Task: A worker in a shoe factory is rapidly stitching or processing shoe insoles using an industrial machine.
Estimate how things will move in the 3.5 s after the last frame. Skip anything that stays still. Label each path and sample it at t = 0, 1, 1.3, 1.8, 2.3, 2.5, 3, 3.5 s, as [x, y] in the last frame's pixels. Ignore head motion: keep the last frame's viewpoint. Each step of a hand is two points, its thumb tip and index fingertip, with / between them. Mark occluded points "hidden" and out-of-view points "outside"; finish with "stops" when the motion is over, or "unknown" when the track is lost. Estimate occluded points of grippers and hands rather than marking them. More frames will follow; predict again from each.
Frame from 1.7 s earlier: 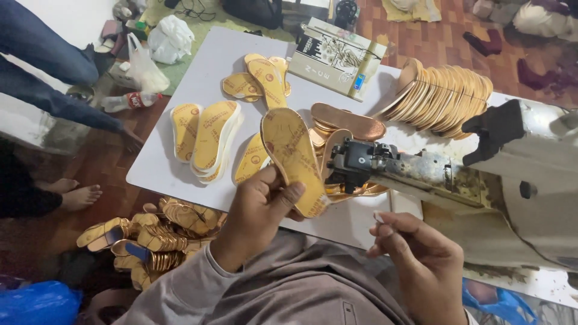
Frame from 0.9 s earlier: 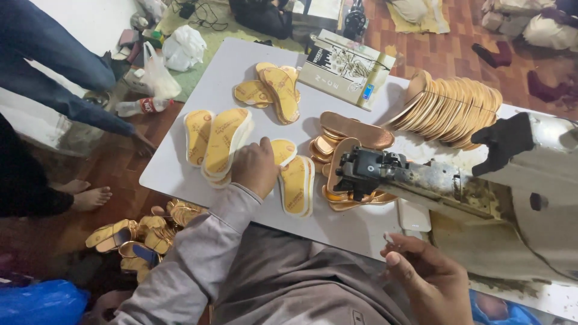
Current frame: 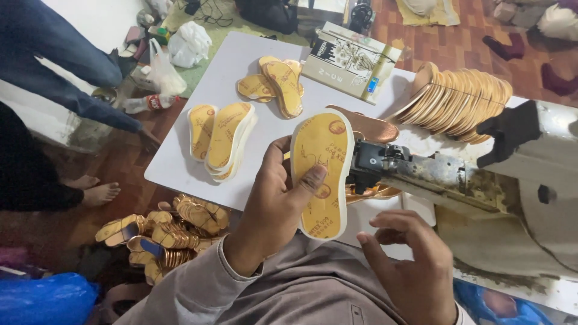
yellow printed insole: [322, 174] [352, 181] [344, 176] [348, 172] [353, 175] [359, 180] [373, 209] [387, 204]
left hand: [319, 168]/[310, 144] [343, 181]/[331, 148] [338, 179]/[325, 148] [338, 179]/[331, 167] [341, 181]/[334, 167] [352, 188]/[343, 172] [367, 213]/[359, 195] [377, 231]/[346, 212]
right hand: [363, 234]/[374, 224] [392, 213]/[423, 229] [400, 213]/[389, 175] [408, 206]/[417, 242] [421, 203]/[405, 250] [391, 208]/[379, 193] [388, 227]/[369, 223] [391, 220]/[382, 230]

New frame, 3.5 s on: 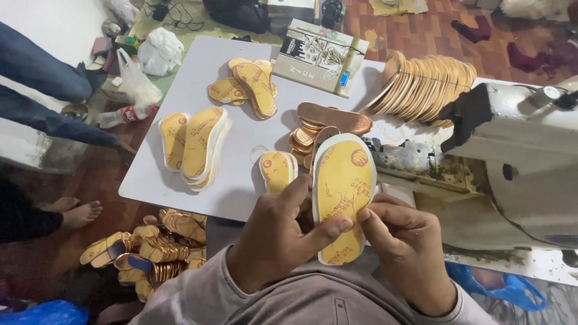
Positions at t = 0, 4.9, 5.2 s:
yellow printed insole: [343, 199] [339, 146] [338, 147]
left hand: [346, 225]/[316, 209] [353, 145]/[352, 118] [350, 139]/[347, 131]
right hand: [362, 212]/[354, 222] [451, 134]/[495, 71] [455, 135]/[506, 73]

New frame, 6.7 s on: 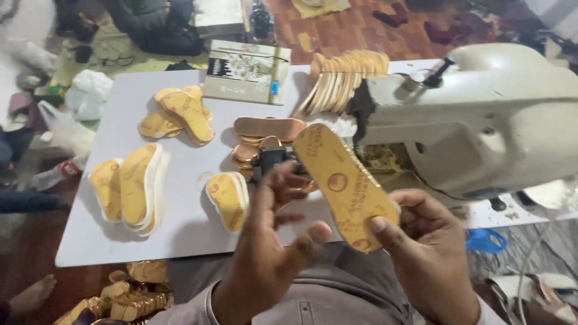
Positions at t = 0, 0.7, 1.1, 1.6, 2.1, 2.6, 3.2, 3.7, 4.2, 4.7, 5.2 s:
yellow printed insole: [345, 187] [365, 235] [361, 226] [353, 219] [351, 206] [297, 208] [290, 202] [290, 202] [306, 207] [301, 207] [296, 209]
left hand: [323, 223]/[300, 171] [381, 275]/[374, 255] [377, 265]/[371, 240] [368, 252]/[368, 236] [361, 219]/[368, 210] [309, 221]/[317, 205] [305, 223]/[300, 209] [304, 220]/[300, 209] [314, 236]/[317, 219] [310, 238]/[304, 225] [279, 213]/[280, 181]
right hand: [373, 221]/[381, 207] [577, 236]/outside [547, 232]/[549, 198] [558, 220]/[554, 197] outside [371, 248]/[352, 216] [362, 239]/[327, 208] [354, 222]/[321, 195] [367, 219]/[347, 202] [363, 209]/[342, 191] [332, 235]/[356, 183]

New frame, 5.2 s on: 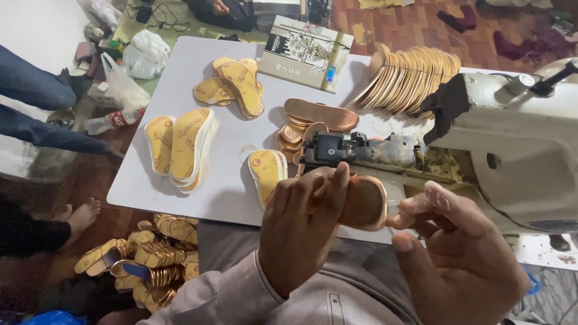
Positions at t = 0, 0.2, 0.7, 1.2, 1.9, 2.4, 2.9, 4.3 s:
yellow printed insole: [357, 202] [355, 208] [365, 207] [366, 216] [314, 184] [335, 178] [312, 168] [334, 175]
left hand: [334, 202]/[346, 170] [338, 201]/[340, 169] [378, 234]/[352, 162] [378, 250]/[369, 177] [366, 221]/[372, 208] [367, 222]/[372, 212] [340, 211]/[339, 207] [358, 202]/[363, 199]
right hand: [394, 236]/[432, 188] [374, 233]/[418, 186] [395, 224]/[417, 168] [404, 230]/[482, 185] [376, 219]/[415, 178] [390, 226]/[411, 186] outside outside

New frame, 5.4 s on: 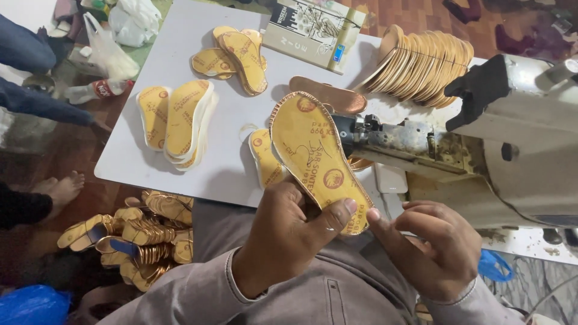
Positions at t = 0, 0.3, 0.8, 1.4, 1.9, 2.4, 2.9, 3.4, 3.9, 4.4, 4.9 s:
yellow printed insole: [321, 162] [316, 166] [302, 163] [270, 66] [267, 75] stops
yellow insole with white border: [185, 118] [185, 118] [185, 118] [185, 118] [185, 118] [185, 118] [185, 118] [192, 107] [233, 132] stops
yellow insole with white border: hidden hidden hidden hidden hidden hidden hidden hidden [179, 107] [280, 166] [326, 174]
left hand: [354, 204]/[358, 188] [347, 203]/[352, 189] [339, 198]/[338, 186] [268, 74]/[245, 57] [263, 162]/[289, 126] [206, 158]/[231, 115] [262, 190]/[224, 142] [201, 116]/[163, 85] [197, 110]/[158, 84] [273, 161]/[279, 143] [335, 191]/[316, 169]
right hand: [369, 212]/[392, 221] [369, 217]/[390, 225] [360, 213]/[372, 209] [355, 207]/[353, 182] [304, 219]/[281, 167] [271, 206]/[238, 154] [259, 156]/[254, 121] [266, 166]/[262, 157] [268, 169]/[257, 147] [317, 163]/[287, 156] [347, 191]/[340, 200]

